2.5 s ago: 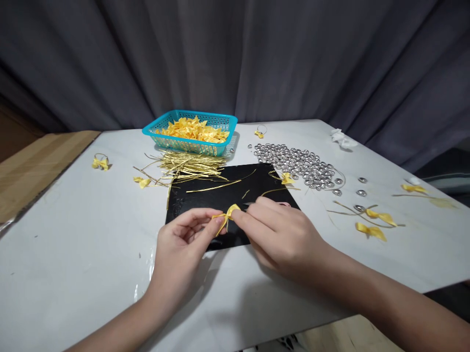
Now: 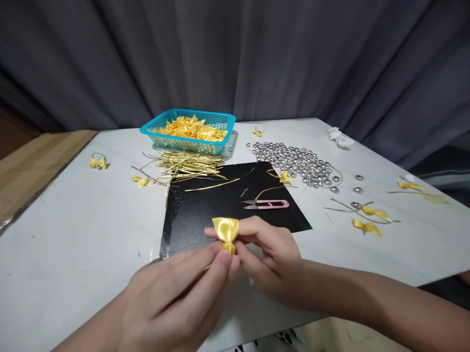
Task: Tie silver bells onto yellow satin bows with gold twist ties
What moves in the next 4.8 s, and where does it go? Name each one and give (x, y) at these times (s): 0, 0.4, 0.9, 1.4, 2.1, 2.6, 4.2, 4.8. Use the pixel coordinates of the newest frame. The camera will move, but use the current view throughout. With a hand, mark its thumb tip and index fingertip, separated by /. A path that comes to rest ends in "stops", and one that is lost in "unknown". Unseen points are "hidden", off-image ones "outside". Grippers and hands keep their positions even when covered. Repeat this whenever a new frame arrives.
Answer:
yellow satin bow: (227, 236) (225, 216) (224, 215) (227, 223) (230, 227) (229, 229) (226, 223) (230, 226)
left hand: (210, 266)/(229, 258) (221, 225)/(220, 228) (222, 222)/(226, 236) (226, 228)/(238, 250) (227, 232)/(240, 255) (230, 233)/(240, 254) (206, 253)/(223, 223) (201, 260)/(229, 244)
right hand: (233, 238)/(223, 240) (240, 219)/(232, 226) (235, 218)/(232, 224) (240, 224)/(228, 230) (241, 220)/(238, 234) (240, 220)/(235, 234) (242, 229)/(231, 234) (242, 237)/(229, 246)

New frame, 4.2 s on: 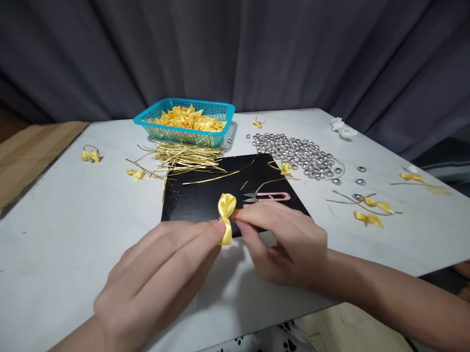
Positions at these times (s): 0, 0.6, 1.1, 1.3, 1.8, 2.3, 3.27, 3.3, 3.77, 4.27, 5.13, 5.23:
yellow satin bow: (225, 216) (230, 219) (227, 221) (227, 221) (235, 224) (228, 220) (229, 221) (229, 221) (214, 202) (232, 215) (234, 226) (234, 227)
gold twist tie: hidden hidden hidden hidden hidden hidden hidden hidden (221, 207) (239, 242) (272, 245) (272, 238)
silver bell: hidden hidden hidden hidden hidden hidden hidden hidden hidden (242, 255) (248, 240) (246, 241)
left hand: (204, 248)/(223, 216) (200, 255)/(229, 238) (208, 236)/(222, 226) (209, 239)/(225, 226) (215, 236)/(233, 229) (209, 234)/(232, 241) (210, 236)/(234, 238) (212, 237)/(233, 239) (212, 213)/(209, 212) (226, 219)/(228, 224) (222, 226)/(232, 239) (225, 228)/(232, 240)
right hand: (243, 222)/(232, 228) (242, 230)/(229, 240) (236, 229)/(227, 237) (231, 229)/(221, 238) (243, 227)/(232, 245) (236, 224)/(224, 237) (223, 230)/(218, 247) (224, 229)/(218, 246) (236, 221)/(222, 225) (248, 234)/(229, 238) (257, 230)/(251, 241) (257, 228)/(254, 245)

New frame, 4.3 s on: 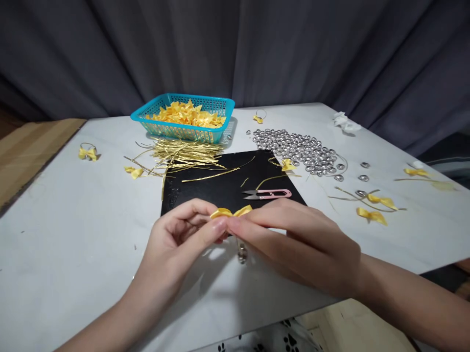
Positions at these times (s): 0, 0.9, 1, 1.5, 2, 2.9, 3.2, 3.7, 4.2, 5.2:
yellow satin bow: (231, 213) (233, 225) (233, 226) (232, 227) (233, 228) (233, 228) (233, 228) (234, 230) (236, 225) (241, 242)
gold twist tie: (238, 242) (273, 245) (273, 238) (260, 227) (261, 224) (260, 223) (257, 231) (253, 243) hidden (267, 253)
silver bell: (242, 255) (248, 239) (246, 241) hidden hidden hidden hidden hidden (240, 242) hidden
left hand: (225, 217)/(227, 223) (221, 225)/(231, 238) (223, 227)/(231, 240) (223, 225)/(234, 241) (226, 227)/(236, 244) (224, 227)/(235, 240) (226, 226)/(237, 239) (228, 235)/(235, 236) (230, 225)/(223, 237) (239, 260)/(247, 265)
right hand: (247, 233)/(228, 238) (257, 229)/(250, 242) (257, 228)/(253, 246) (244, 220)/(242, 237) (250, 216)/(243, 236) (248, 218)/(243, 236) (247, 222)/(242, 240) (248, 235)/(250, 251) (256, 241)/(239, 255) (252, 237)/(245, 245)

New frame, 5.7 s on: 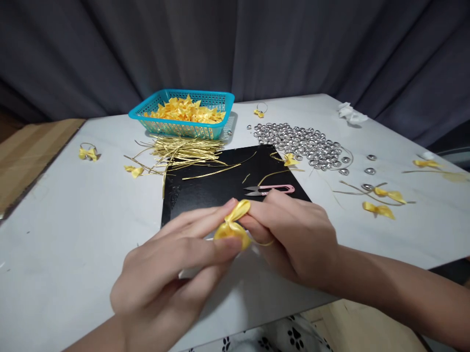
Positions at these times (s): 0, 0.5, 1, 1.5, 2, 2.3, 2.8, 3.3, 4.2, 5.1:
yellow satin bow: (233, 226) (205, 191) (190, 184) (227, 205) (254, 222) (258, 231) (245, 221) (223, 209) (213, 203) (228, 207)
gold twist tie: (264, 243) (240, 202) (222, 178) (247, 174) (262, 183) (250, 194) (245, 191) (243, 200) (237, 206) (251, 192)
silver bell: hidden (228, 204) (207, 187) (229, 212) (248, 219) (252, 228) (248, 232) (223, 218) (215, 212) (225, 202)
left hand: (225, 247)/(245, 249) (201, 187)/(195, 191) (188, 182)/(185, 183) (222, 202)/(216, 206) (247, 228)/(236, 232) (250, 233)/(240, 241) (240, 218)/(228, 227) (217, 205)/(205, 217) (210, 199)/(198, 208) (223, 211)/(208, 219)
right hand: (246, 218)/(239, 222) (243, 197)/(237, 188) (234, 184)/(243, 176) (262, 159)/(276, 151) (288, 138)/(297, 143) (253, 153)/(265, 157) (250, 158)/(257, 150) (252, 192)/(239, 199) (249, 177)/(236, 186) (259, 157)/(261, 160)

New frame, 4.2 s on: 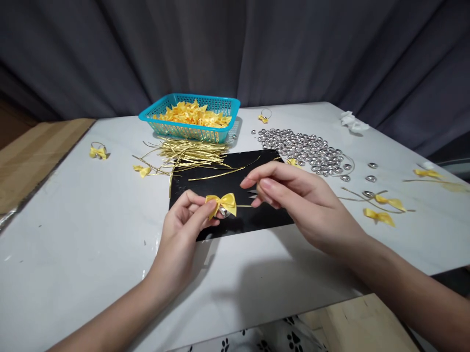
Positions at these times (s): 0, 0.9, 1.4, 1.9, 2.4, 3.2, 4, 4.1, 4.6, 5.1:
yellow satin bow: (221, 203) (235, 208) (245, 220) (229, 204) (223, 202) (222, 195) (227, 217) (231, 226) (235, 233) (228, 227)
gold twist tie: (245, 206) (258, 194) (260, 199) (254, 195) (243, 209) (233, 190) (242, 199) (251, 199) (254, 209) (238, 211)
silver bell: (222, 212) (233, 203) (243, 211) (232, 210) (223, 208) hidden (247, 191) (247, 207) (243, 226) (242, 221)
left hand: (218, 199)/(206, 208) (231, 211)/(216, 218) (237, 229)/(231, 235) (225, 205)/(212, 215) (219, 197)/(211, 204) (226, 198)/(220, 198) (224, 202)/(221, 214) (230, 208)/(226, 222) (229, 218)/(225, 233) (214, 206)/(205, 221)
right hand: (257, 180)/(245, 188) (267, 162)/(268, 165) (268, 157)/(269, 161) (262, 162)/(263, 166) (240, 187)/(242, 192) (233, 195)/(237, 199) (267, 158)/(270, 163) (265, 160)/(268, 165) (248, 172)/(253, 177) (241, 183)/(244, 189)

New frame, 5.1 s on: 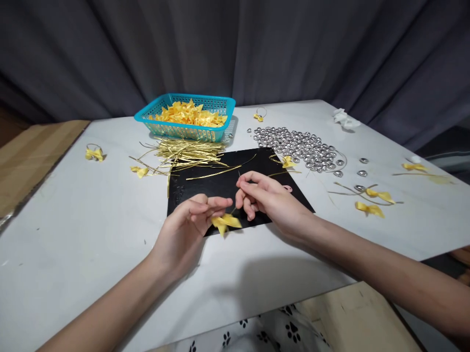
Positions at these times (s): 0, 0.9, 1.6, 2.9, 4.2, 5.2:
yellow satin bow: (225, 223) (245, 215) (226, 199) (230, 199) (231, 202) (231, 198)
gold twist tie: (235, 207) (247, 199) (242, 200) (241, 206) hidden hidden
silver bell: (239, 216) (239, 210) (230, 204) (233, 208) hidden hidden
left hand: (211, 203)/(203, 217) (241, 216)/(233, 216) (222, 198)/(215, 205) (229, 200)/(219, 200) (227, 203)/(221, 203) (221, 219)/(227, 211)
right hand: (237, 180)/(241, 186) (248, 170)/(252, 175) (246, 176)/(247, 180) (248, 189)/(242, 190) (254, 198)/(243, 210) (241, 203)/(234, 205)

